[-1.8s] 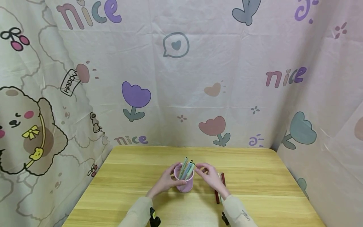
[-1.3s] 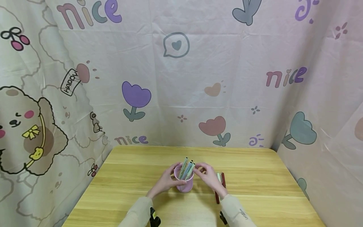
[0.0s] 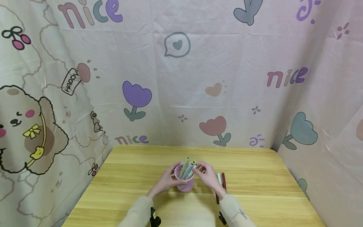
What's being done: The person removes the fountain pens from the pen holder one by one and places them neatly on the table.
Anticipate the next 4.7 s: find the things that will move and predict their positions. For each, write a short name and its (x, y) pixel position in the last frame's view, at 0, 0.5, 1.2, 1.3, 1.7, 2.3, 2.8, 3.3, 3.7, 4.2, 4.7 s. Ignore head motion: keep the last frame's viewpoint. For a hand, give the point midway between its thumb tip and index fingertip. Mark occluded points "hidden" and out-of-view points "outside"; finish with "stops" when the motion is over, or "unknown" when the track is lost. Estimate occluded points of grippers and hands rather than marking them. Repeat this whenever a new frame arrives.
pale mint green fountain pen: (191, 172) (192, 171) (196, 166) (198, 165) (202, 161) (211, 159) (223, 162) (230, 166) (233, 169) (232, 175) (233, 180)
right hand: (189, 170) (192, 168) (201, 160) (202, 159) (206, 156) (217, 152) (227, 151) (231, 154) (233, 157) (232, 164) (231, 170)

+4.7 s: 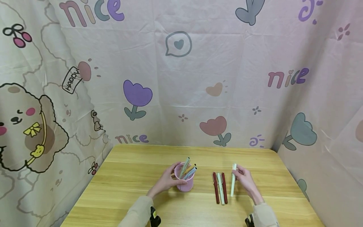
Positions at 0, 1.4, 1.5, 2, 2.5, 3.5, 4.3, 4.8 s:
pale mint green fountain pen: (233, 180) (231, 186) (231, 186) (230, 187) stops
right hand: (231, 170) (228, 176) (229, 176) (227, 177) (226, 179) stops

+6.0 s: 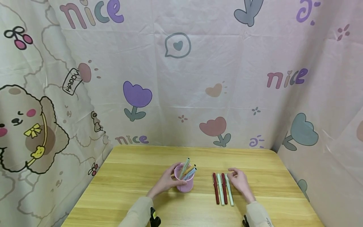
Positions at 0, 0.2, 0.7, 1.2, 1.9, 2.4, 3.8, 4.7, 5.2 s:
light blue fountain pen: (190, 175) (190, 175) (190, 175) (190, 175) (190, 175) (190, 175) (190, 174) (193, 172) (200, 167)
right hand: (226, 174) (225, 173) (219, 172) (213, 172) (200, 173) (193, 173) (190, 174) (196, 169) (205, 163)

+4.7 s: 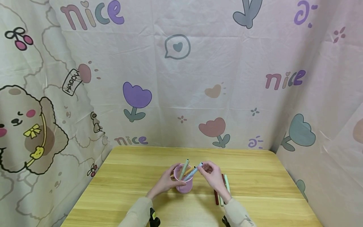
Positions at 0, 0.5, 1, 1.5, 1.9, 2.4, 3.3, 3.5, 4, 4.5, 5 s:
light blue fountain pen: (193, 172) (199, 168) (207, 163) (214, 161) (220, 161) (228, 170) (234, 182) (235, 184) (235, 187) (234, 189) (234, 190)
right hand: (195, 169) (204, 163) (214, 159) (221, 157) (225, 157) (230, 161) (232, 172) (232, 173) (230, 176) (229, 180) (228, 181)

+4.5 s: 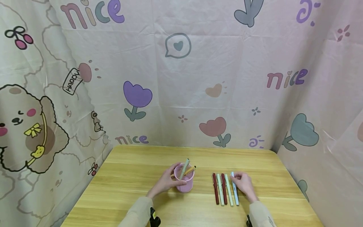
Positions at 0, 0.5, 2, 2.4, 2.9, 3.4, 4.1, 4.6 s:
right hand: (229, 180) (229, 181) (229, 182) (229, 182) (229, 181) (229, 181) (229, 180) (223, 172)

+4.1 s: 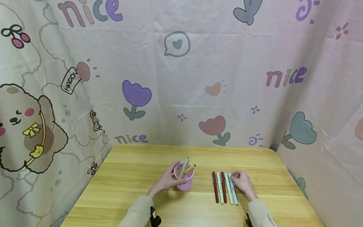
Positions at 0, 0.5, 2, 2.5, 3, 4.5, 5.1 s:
yellow-orange fountain pen: (188, 170) (188, 170) (188, 170) (188, 170) (189, 172) (192, 171) (195, 168)
right hand: (229, 178) (222, 171) (191, 169) (190, 170) (189, 171) (194, 167) (200, 162)

